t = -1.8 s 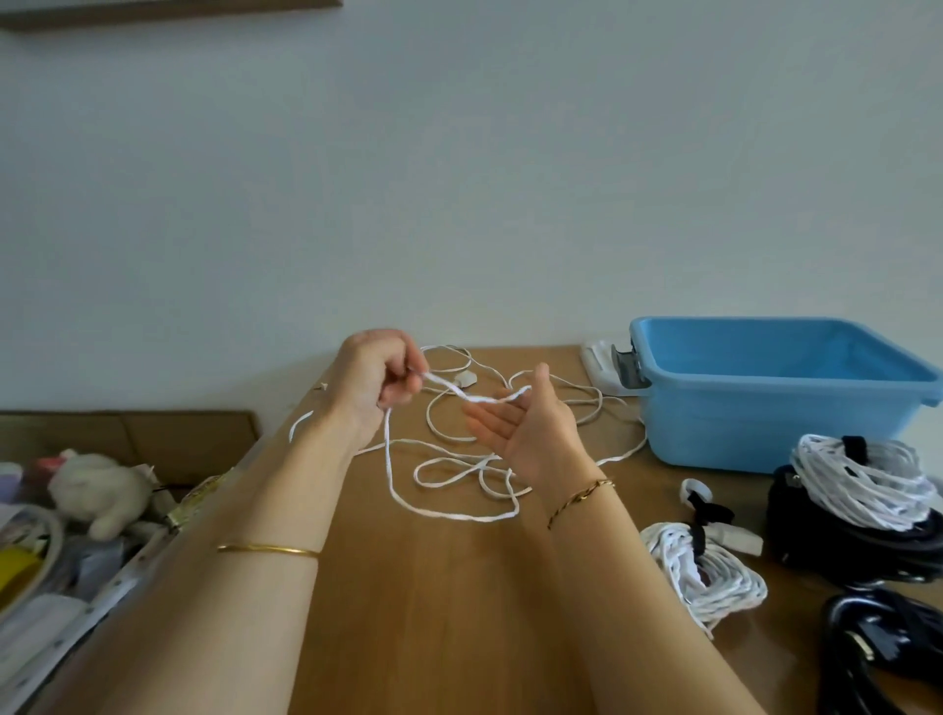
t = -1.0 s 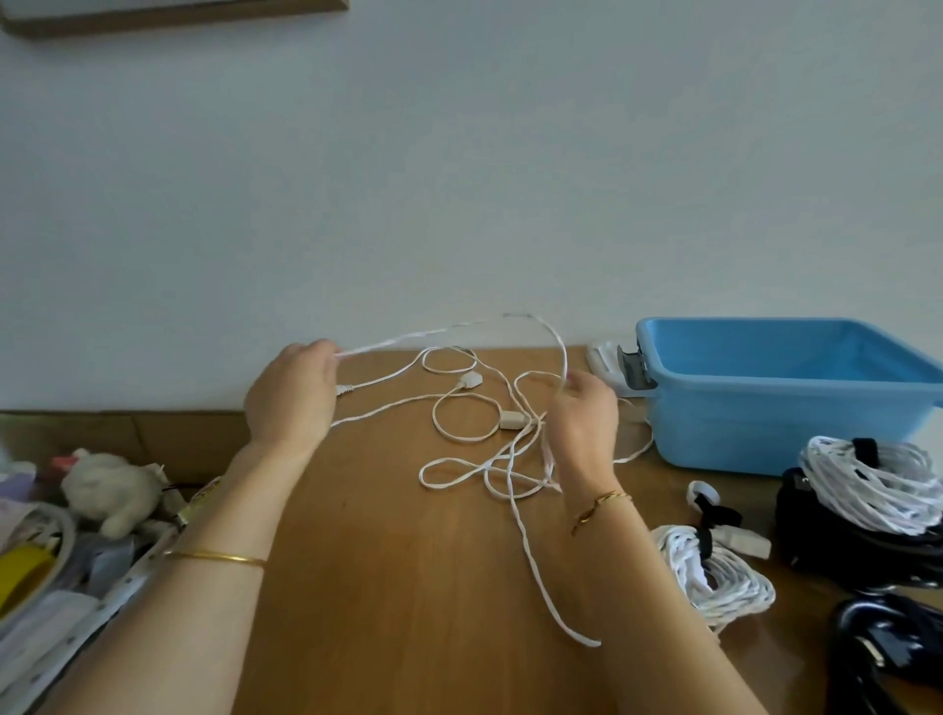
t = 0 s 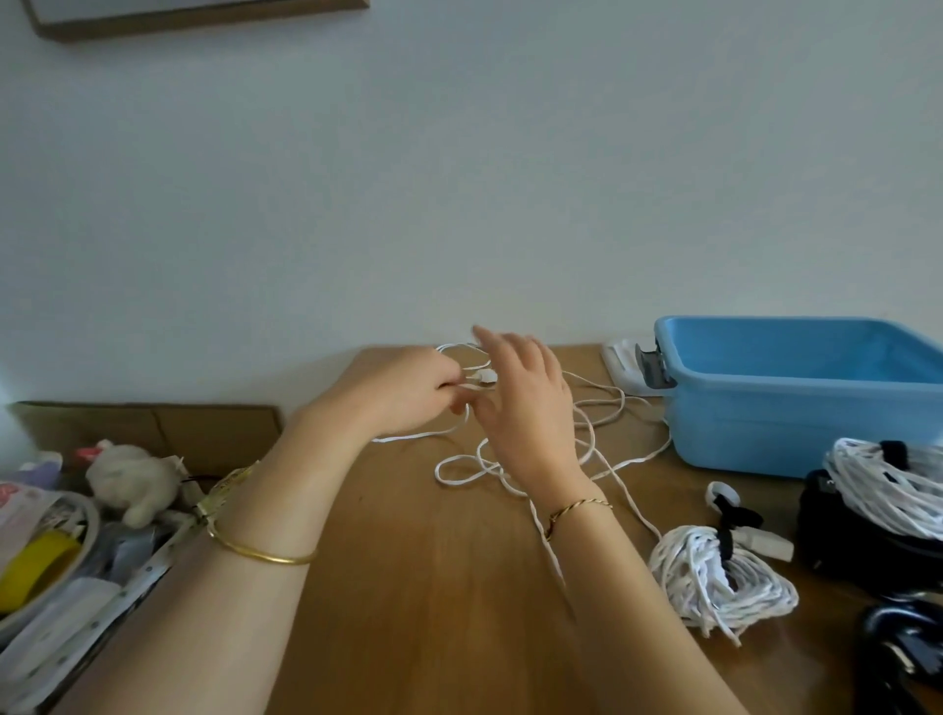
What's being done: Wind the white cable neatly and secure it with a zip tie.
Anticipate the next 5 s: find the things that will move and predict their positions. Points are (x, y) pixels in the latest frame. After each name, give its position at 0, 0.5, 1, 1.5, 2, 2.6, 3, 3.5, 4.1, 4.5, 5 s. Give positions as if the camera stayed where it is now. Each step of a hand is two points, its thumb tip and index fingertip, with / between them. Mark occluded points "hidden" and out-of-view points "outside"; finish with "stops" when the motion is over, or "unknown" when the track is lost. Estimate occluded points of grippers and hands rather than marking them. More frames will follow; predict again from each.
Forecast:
white extension cord: (471, 386) (468, 381) (478, 394) (485, 440) (488, 442) (481, 450) (481, 452) (451, 462) (488, 447) (462, 465) (493, 462)
left hand: (470, 385)/(449, 407) (410, 371)/(416, 394) (420, 385)/(428, 409) (420, 386)/(437, 400) (452, 401)/(465, 400) (448, 357)/(467, 372) (469, 388)/(493, 392) (398, 320)/(394, 290) (474, 368)/(505, 392) (412, 320)/(433, 304) (465, 368)/(484, 369)
right hand: (474, 387)/(477, 333) (513, 396)/(517, 346) (540, 392)/(537, 343) (540, 388)/(545, 344) (528, 332)/(516, 337) (466, 350)/(468, 352) (525, 337)/(510, 349) (434, 422)/(414, 431) (491, 355)/(486, 362) (451, 415)/(435, 430) (497, 380)/(502, 382)

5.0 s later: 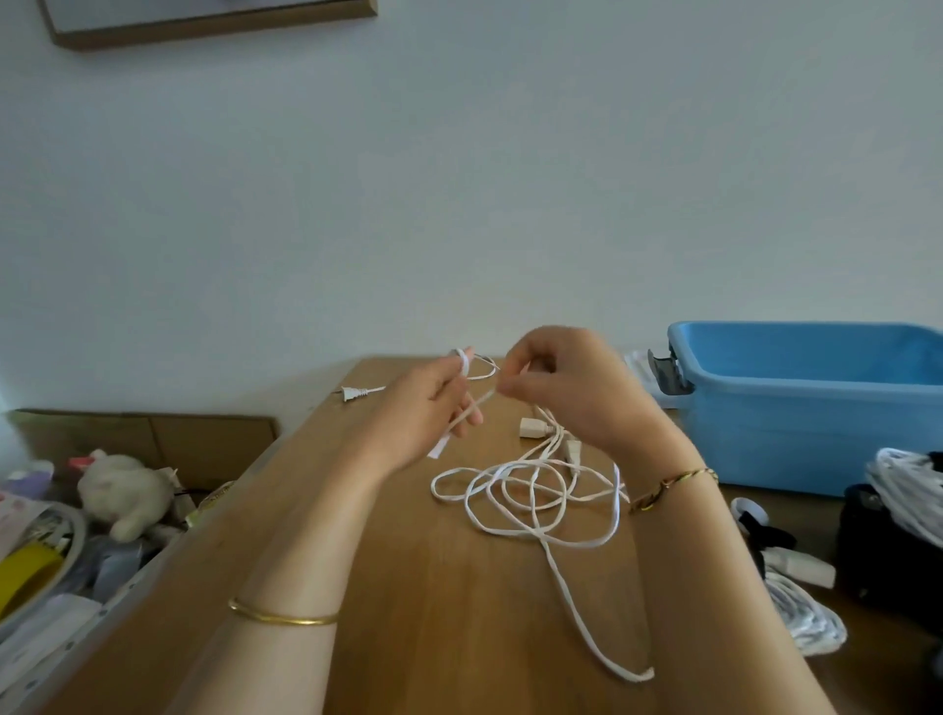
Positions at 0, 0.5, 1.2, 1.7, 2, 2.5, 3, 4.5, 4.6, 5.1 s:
white extension cord: (494, 469) (449, 389) (466, 399) (420, 410) (459, 406) (446, 379) (424, 375) (451, 377) (466, 402) (436, 390)
left hand: (465, 367)/(485, 370) (427, 323)/(484, 318) (472, 365)/(511, 403) (383, 319)/(409, 315) (464, 372)/(476, 404) (440, 335)/(500, 355) (415, 343)/(441, 373) (448, 370)/(450, 403) (467, 382)/(466, 419) (438, 337)/(474, 370)
right hand: (498, 378)/(504, 380) (478, 399)/(461, 407) (518, 342)/(518, 357) (452, 453)/(442, 479) (486, 392)/(492, 411) (483, 376)/(477, 399) (472, 421)/(480, 449) (488, 411)/(496, 420) (499, 377)/(496, 378) (508, 382)/(511, 397)

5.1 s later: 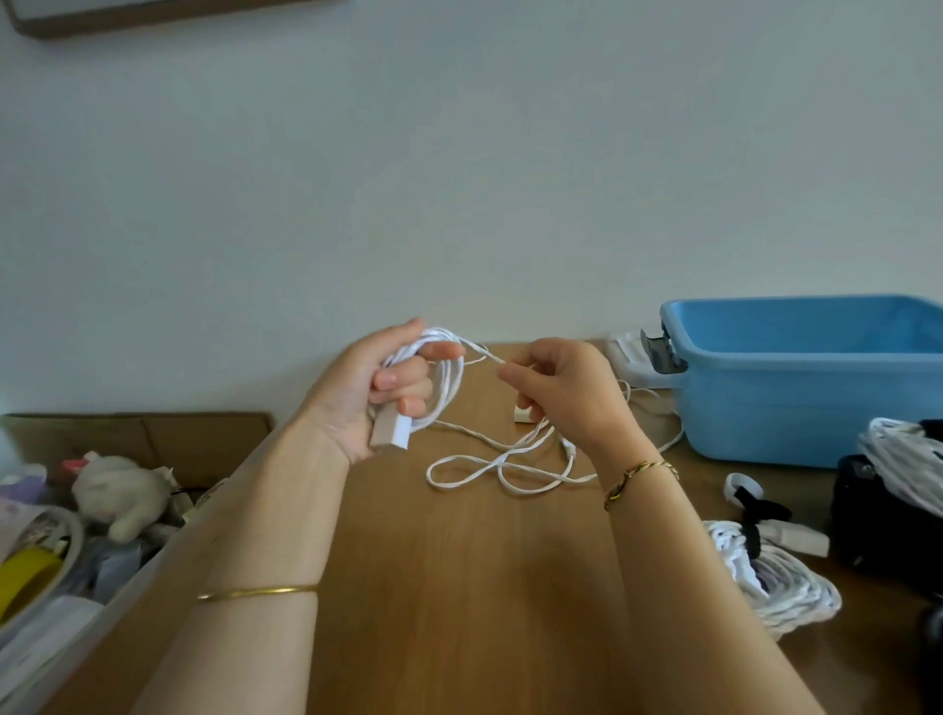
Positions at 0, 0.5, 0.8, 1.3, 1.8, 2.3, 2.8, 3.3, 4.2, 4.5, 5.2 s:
white extension cord: (427, 376) (397, 360) (415, 328) (458, 372) (428, 376) (389, 343) (432, 376) (456, 405) (439, 383) (456, 406) (378, 357)
left hand: (427, 322)/(465, 354) (374, 303)/(396, 312) (423, 335)/(431, 353) (463, 339)/(464, 384) (437, 331)/(474, 374) (363, 293)/(404, 289) (439, 354)/(447, 392) (482, 374)/(498, 401) (449, 372)/(459, 388) (488, 370)/(507, 412) (371, 315)/(384, 309)
right hand: (500, 365)/(504, 381) (462, 453)/(460, 462) (466, 404)/(470, 402) (466, 357)/(476, 318) (522, 341)/(526, 361) (442, 426)/(434, 438) (503, 324)/(487, 336) (497, 371)/(492, 396) (510, 345)/(482, 349) (516, 370)/(491, 375) (428, 443)/(411, 463)

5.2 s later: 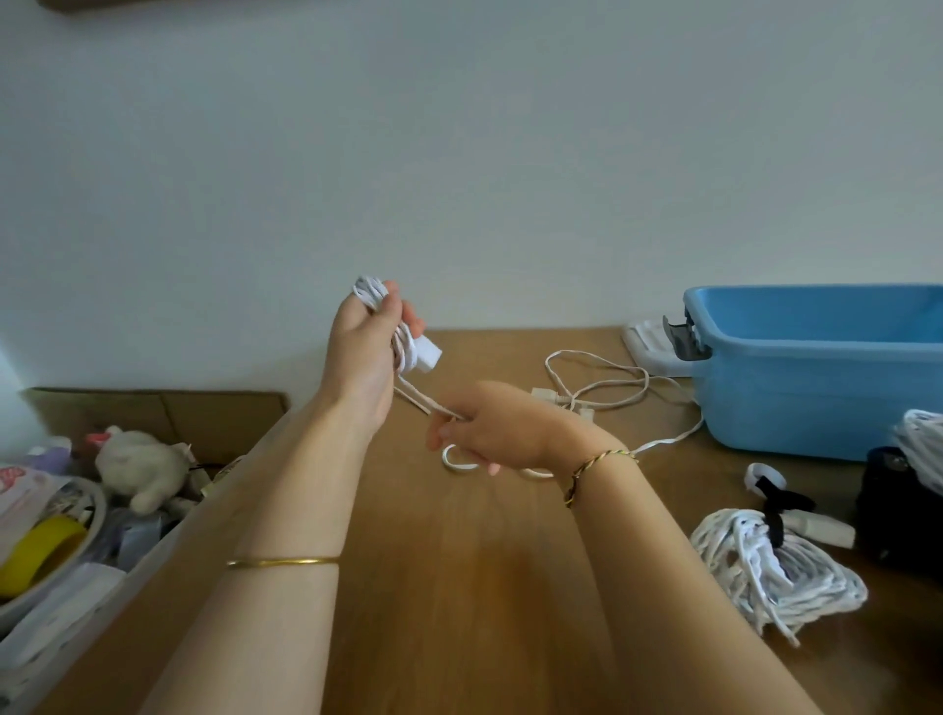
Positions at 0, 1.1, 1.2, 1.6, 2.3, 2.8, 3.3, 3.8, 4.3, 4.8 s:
white extension cord: (398, 336) (387, 314) (382, 318) (441, 334) (431, 365) (452, 368) (613, 414) (647, 423) (619, 405) (540, 388)
black velcro cable tie: (785, 498) (785, 498) (785, 498) (785, 498) (785, 498) (785, 498) hidden hidden hidden (616, 372)
left hand: (391, 293)/(404, 288) (348, 262)/(385, 269) (352, 269)/(384, 278) (451, 324)/(444, 360) (443, 325)/(434, 350) (460, 314)/(455, 339) (625, 350)/(625, 372) (630, 356)/(619, 369) (601, 340)/(591, 355) (522, 326)/(515, 341)
right hand: (447, 423)/(430, 443) (438, 406)/(421, 406) (422, 409)/(409, 416) (461, 358)/(462, 370) (500, 350)/(491, 358) (486, 325)/(449, 316) (644, 349)/(617, 346) (752, 439)/(748, 452) (750, 468)/(736, 463) (595, 391)/(592, 364)

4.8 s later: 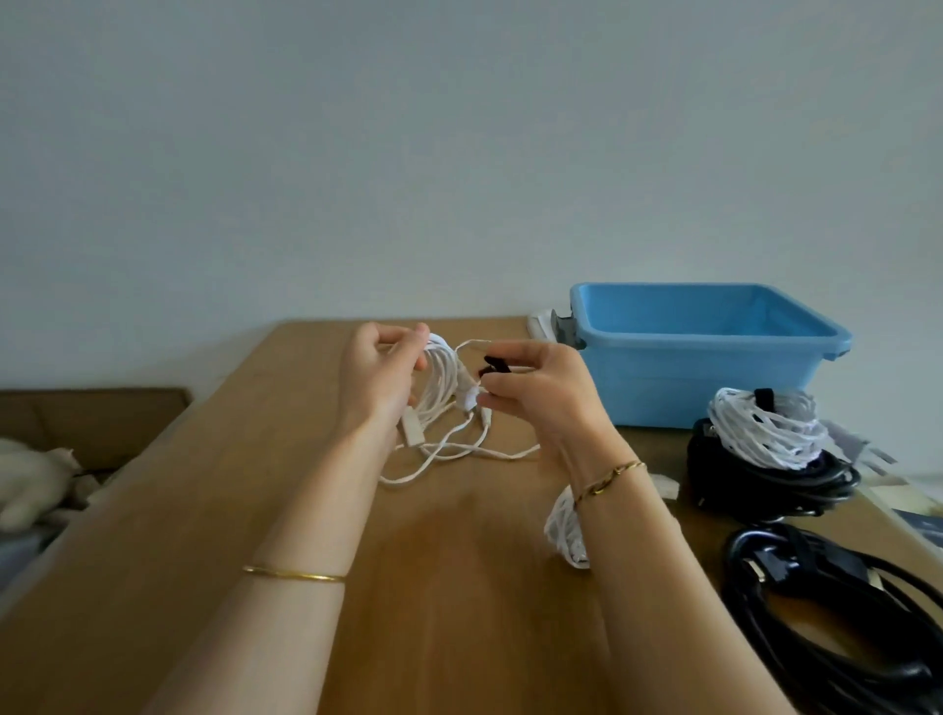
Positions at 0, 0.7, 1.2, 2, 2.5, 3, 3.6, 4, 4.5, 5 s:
white extension cord: (436, 380) (418, 383) (424, 390) (407, 376) (421, 374) (417, 370) (418, 378) (423, 387) (419, 395) (432, 394)
black velcro cable tie: (495, 366) (439, 349) (442, 347) (424, 360) (439, 350) (443, 349) (448, 342) (444, 346) (437, 346) (451, 344)
left hand: (419, 323)/(412, 337) (409, 318)/(402, 339) (420, 323)/(414, 337) (414, 333)/(403, 332) (427, 317)/(422, 323) (421, 322)/(416, 325) (423, 335)/(410, 311) (425, 329)/(432, 336) (418, 336)/(425, 351) (424, 348)/(418, 358)
right hand: (483, 382)/(483, 357) (439, 344)/(423, 335) (431, 343)/(411, 341) (433, 358)/(433, 369) (425, 339)/(428, 349) (424, 348)/(445, 348) (430, 346)/(446, 341) (449, 344)/(461, 344) (441, 340)/(447, 338) (445, 338)/(454, 337)

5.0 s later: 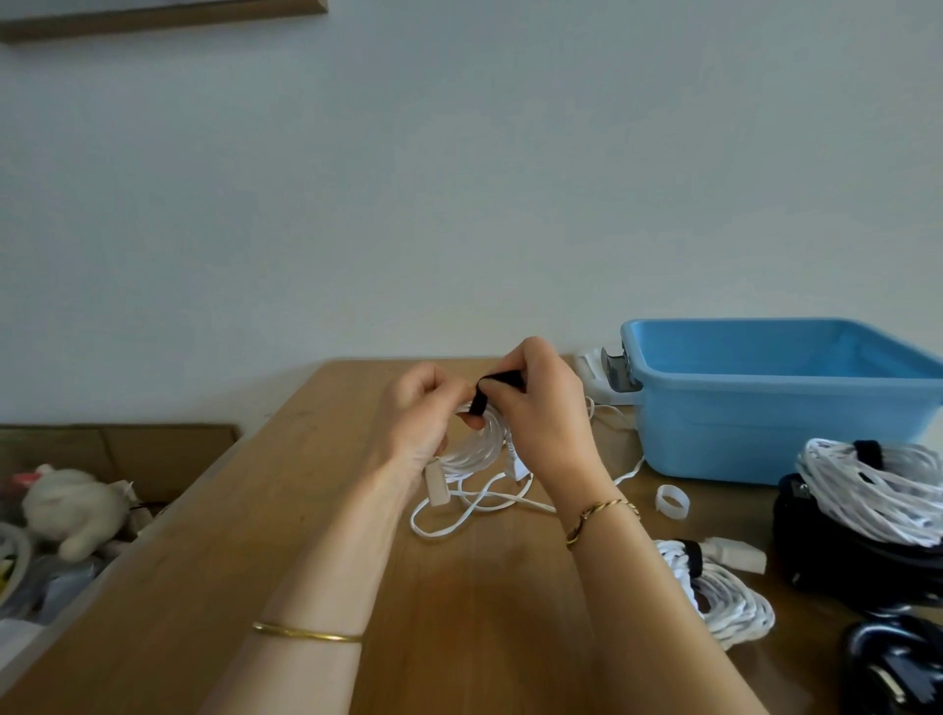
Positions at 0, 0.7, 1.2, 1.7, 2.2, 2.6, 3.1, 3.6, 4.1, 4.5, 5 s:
white extension cord: (471, 439) (473, 437) (476, 428) (479, 434) (480, 435) (474, 436) (490, 450) (498, 588) (517, 601) stops
black velcro cable tie: (492, 386) (496, 378) (491, 398) (491, 402) (497, 409) (486, 402) (502, 408) (511, 538) (539, 559) stops
short white extension cord: (474, 500) (474, 500) (474, 500) (474, 500) (474, 500) (474, 500) (474, 500) (485, 493) (460, 421) (436, 461) (480, 447)
left hand: (464, 389)/(457, 401) (487, 399)/(477, 391) (488, 410)/(476, 373) (484, 403)/(488, 385) (487, 425)/(489, 390) (481, 405)/(473, 390) (498, 405)/(483, 391) (474, 507)/(484, 478) (322, 417)/(308, 420) (347, 444)/(345, 403) (475, 409)/(488, 391)
right hand: (486, 379)/(496, 378) (484, 386)/(481, 374) (489, 382)/(490, 384) (500, 377)/(498, 387) (498, 381)/(501, 396) (486, 387)/(488, 397) (496, 385)/(505, 408) (501, 519)/(515, 522) (522, 462)/(504, 457) (496, 464)/(487, 454) (547, 422)/(533, 417)

